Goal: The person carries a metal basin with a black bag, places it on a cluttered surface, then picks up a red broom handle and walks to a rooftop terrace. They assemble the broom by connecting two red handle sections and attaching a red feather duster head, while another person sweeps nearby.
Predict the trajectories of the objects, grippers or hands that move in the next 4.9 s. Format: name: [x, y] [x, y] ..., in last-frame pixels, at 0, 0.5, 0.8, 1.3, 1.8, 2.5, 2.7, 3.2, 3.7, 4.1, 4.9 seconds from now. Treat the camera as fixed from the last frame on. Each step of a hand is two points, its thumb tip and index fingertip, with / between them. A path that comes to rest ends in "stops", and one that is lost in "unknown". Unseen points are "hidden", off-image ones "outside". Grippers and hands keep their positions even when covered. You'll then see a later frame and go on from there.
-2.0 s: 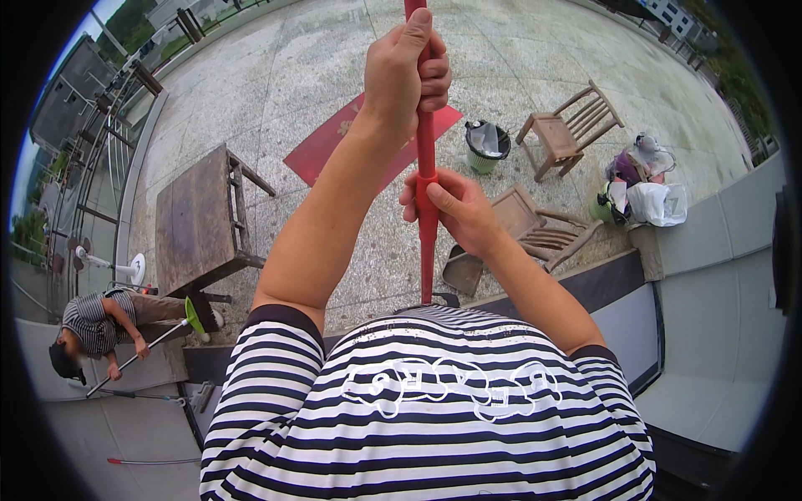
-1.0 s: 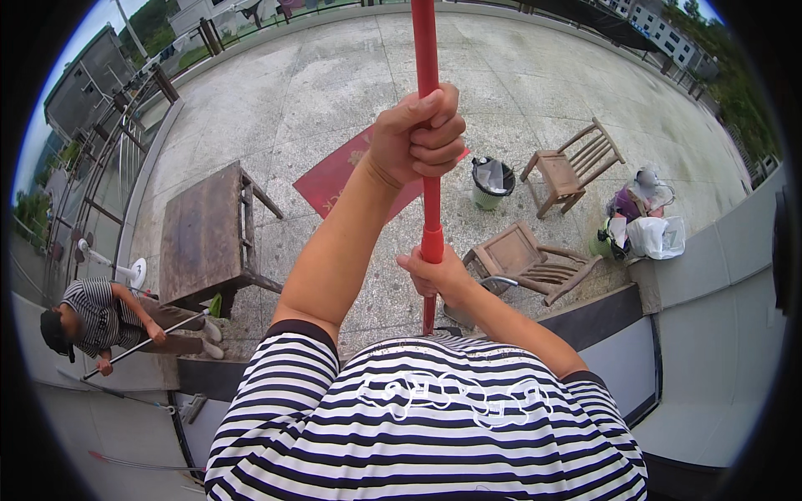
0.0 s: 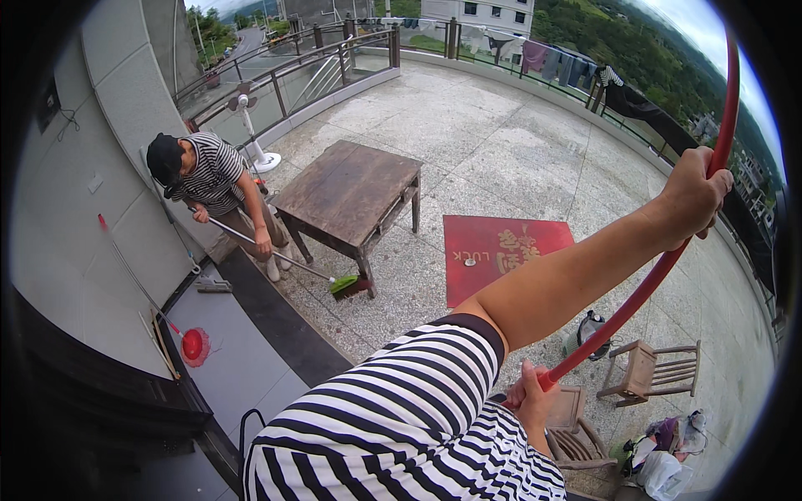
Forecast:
red telescopic duster with red and yellow bristles: [652, 283] [642, 290] [666, 246] [690, 278] [664, 274] [667, 301] [663, 294] [646, 269] [681, 250] [655, 273] [628, 295]
left hand: [727, 175]/[723, 183] [708, 179]/[715, 206] [736, 98]/[736, 95] unknown
right hand: [527, 364]/[531, 378] [508, 376]/[514, 389] [510, 369]/[515, 382] [500, 390]/[504, 406] [484, 398]/[493, 411] [487, 404]/[496, 418] [482, 405]/[491, 418] [479, 394]/[487, 409] [481, 392]/[485, 408] [484, 396]/[486, 413] [493, 390]/[496, 406]

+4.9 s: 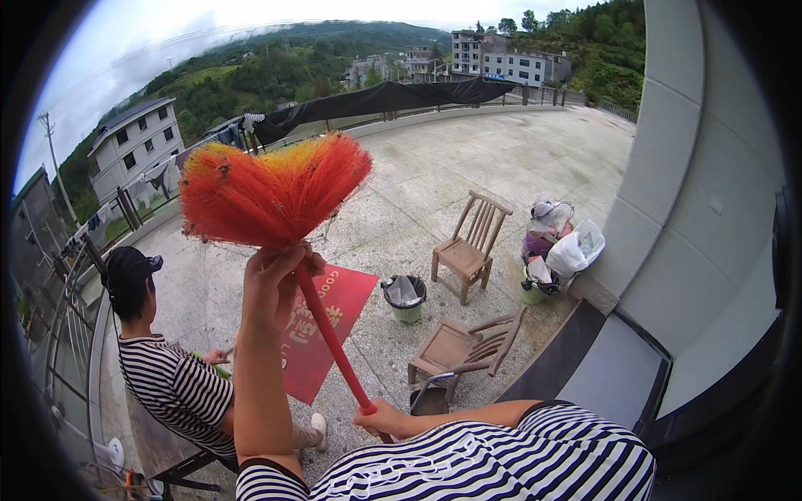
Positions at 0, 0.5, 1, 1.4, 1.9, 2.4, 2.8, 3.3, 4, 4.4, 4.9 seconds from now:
red telescopic duster with red and yellow bristles: [306, 286] [307, 293] [315, 293] [361, 313] [409, 358] [520, 380] [527, 400] [524, 403] [520, 415] [514, 423] [522, 448]
left hand: [297, 245]/[303, 239] [316, 215]/[323, 211] [234, 292]/[268, 258] [366, 434]/[374, 402] [429, 428]/[427, 427] [483, 430]/[487, 423] [488, 445]/[492, 443] [482, 455]/[482, 454] [488, 458]/[492, 454] [493, 457]/[505, 448] [493, 476]/[498, 468]
right hand: [349, 420]/[366, 423] [332, 410]/[349, 416] [318, 397]/[334, 405] [335, 391]/[343, 393] [370, 300]/[357, 288] [608, 222]/[579, 215] [618, 255]/[609, 275] [573, 335]/[557, 349] [544, 387]/[535, 402] [527, 404]/[518, 380] [535, 414]/[537, 446]

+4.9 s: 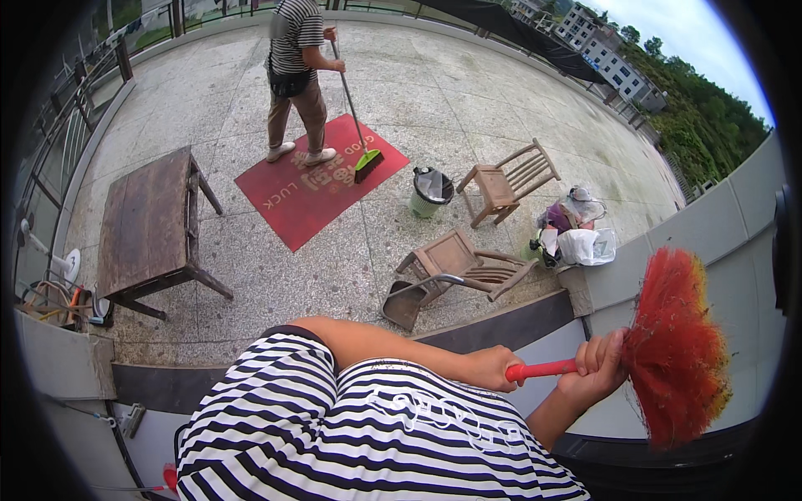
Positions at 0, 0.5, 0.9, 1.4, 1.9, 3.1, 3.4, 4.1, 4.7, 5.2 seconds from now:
red telescopic duster with red and yellow bristles: [571, 366] [558, 352] [575, 362] [564, 435] [557, 428] [552, 374] [554, 367] [549, 353] [548, 351] [556, 352]
left hand: [514, 389]/[518, 383] [512, 374]/[515, 371] [516, 382]/[514, 380] [508, 434]/[504, 429] [506, 428]/[500, 422] [501, 396]/[501, 387] [503, 390]/[500, 380] [502, 381]/[500, 369] stops
right hand: [622, 332]/[608, 362] [603, 318]/[594, 344] [592, 337]/[585, 342] [573, 416]/[574, 412] [566, 410]/[567, 405] [561, 360]/[560, 352] [560, 349]/[560, 349] [558, 334]/[551, 331] [553, 334]/[549, 328] [561, 332]/[553, 350]

